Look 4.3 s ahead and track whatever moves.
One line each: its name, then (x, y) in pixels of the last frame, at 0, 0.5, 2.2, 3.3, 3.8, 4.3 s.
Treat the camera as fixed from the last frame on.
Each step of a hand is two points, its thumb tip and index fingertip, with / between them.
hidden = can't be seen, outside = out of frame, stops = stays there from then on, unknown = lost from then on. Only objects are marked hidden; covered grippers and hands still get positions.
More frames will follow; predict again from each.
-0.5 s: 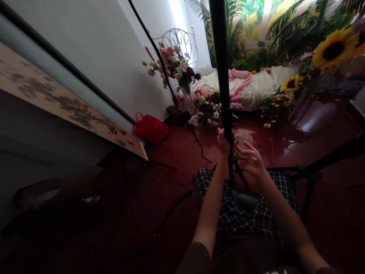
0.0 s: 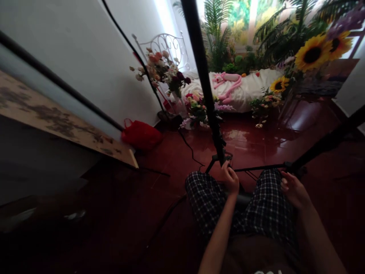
black light stand: (339, 133) (339, 133) (355, 111) outside (358, 112) (357, 114)
left hand: (230, 168)/(229, 162) (319, 138)/(317, 133) (346, 129)/(335, 137) (349, 129)/(337, 136) (323, 121)/(334, 134) (324, 123)/(331, 135)
right hand: (285, 175)/(281, 174) (315, 183)/(310, 182) (348, 128)/(349, 144) outside (341, 105)/(360, 91) (342, 106)/outside

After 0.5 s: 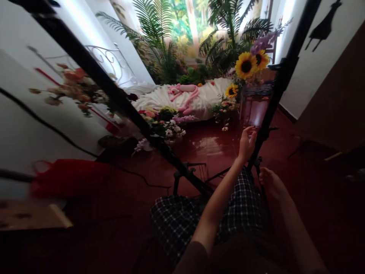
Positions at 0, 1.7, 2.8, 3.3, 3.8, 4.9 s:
black light stand: (269, 116) (270, 108) (272, 106) (270, 108) (270, 110) (268, 111)
left hand: (253, 133)/(253, 128) (267, 122)/(266, 129) (269, 121)/(267, 128) (255, 118)/(265, 126) (256, 119)/(264, 127) (256, 119)/(264, 129)
right hand: (263, 169)/(260, 170) (272, 120)/(275, 132) (268, 71)/(283, 45) (258, 105)/(266, 94) (259, 105)/(273, 90) (271, 121)/(272, 122)

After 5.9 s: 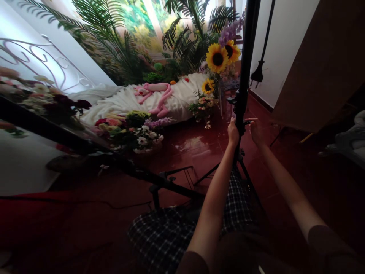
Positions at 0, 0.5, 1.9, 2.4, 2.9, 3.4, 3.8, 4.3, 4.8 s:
black light stand: (113, 158) (113, 158) (113, 158) (109, 152) (107, 147) (111, 150) stops
black light stand: (241, 105) (241, 104) hidden (222, 137) stops
left hand: (231, 117)/(240, 125) (231, 116)/(240, 125) (71, 172)/(113, 162) (89, 176)/(135, 166) (89, 169)/(131, 162) (91, 172)/(130, 164) (89, 173)/(133, 165) (104, 167)/(133, 163) (122, 170)/(131, 164)

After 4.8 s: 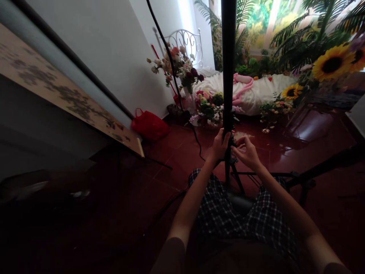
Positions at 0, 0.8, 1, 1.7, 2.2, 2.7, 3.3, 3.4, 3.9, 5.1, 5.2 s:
black light stand: (351, 155) (351, 155) (351, 155) (351, 155) (351, 155) (351, 155) (351, 155) (351, 155) (351, 155) outside outside
left hand: (229, 133)/(230, 132) (228, 97)/(232, 103) (227, 95)/(232, 98) (229, 106)/(234, 113) (230, 119)/(233, 124) (231, 119)/(232, 124) (242, 176)/(238, 166) (252, 178)/(249, 168) (350, 150)/(343, 139) (364, 145)/(360, 142) (364, 144)/(359, 142)
right hand: (232, 146)/(237, 144) (230, 143)/(239, 149) (232, 140)/(235, 153) (235, 141)/(235, 152) (230, 141)/(232, 157) (234, 136)/(229, 155) (272, 185)/(268, 196) (287, 194)/(282, 204) (332, 211)/(318, 219) unknown

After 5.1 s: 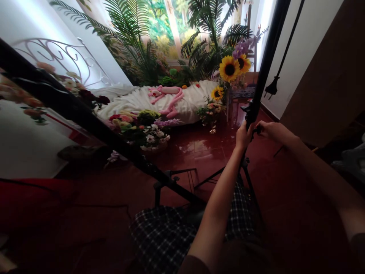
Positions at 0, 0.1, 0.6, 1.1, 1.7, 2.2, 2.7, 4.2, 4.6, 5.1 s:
black light stand: (252, 113) (252, 112) (254, 113) (255, 113) (256, 111) (254, 112) (254, 111) (263, 106) (259, 109) (260, 109)

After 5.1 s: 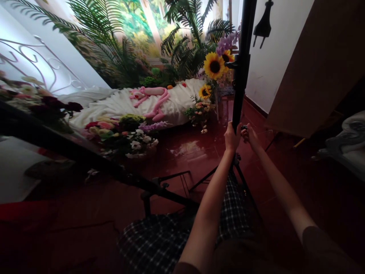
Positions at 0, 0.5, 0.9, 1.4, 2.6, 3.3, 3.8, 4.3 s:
black light stand: (97, 162) (97, 162) (97, 162) (97, 162) (58, 169) (52, 165) (60, 164) (50, 169)
black light stand: (238, 108) (239, 109) (240, 110) (240, 109) (211, 144) stops
left hand: (240, 124)/(237, 124) (239, 124)/(236, 124) (239, 124)/(236, 124) (225, 147)/(227, 149) (102, 166)/(117, 166) (94, 174)/(124, 170) (100, 175)/(126, 170) (96, 178)/(125, 173)
right hand: (247, 122)/(243, 130) (249, 124)/(243, 127) (248, 120)/(245, 129) (246, 118)/(245, 131) (241, 142)/(239, 152) (123, 181)/(141, 188) (122, 180)/(141, 187) (127, 189)/(143, 179)

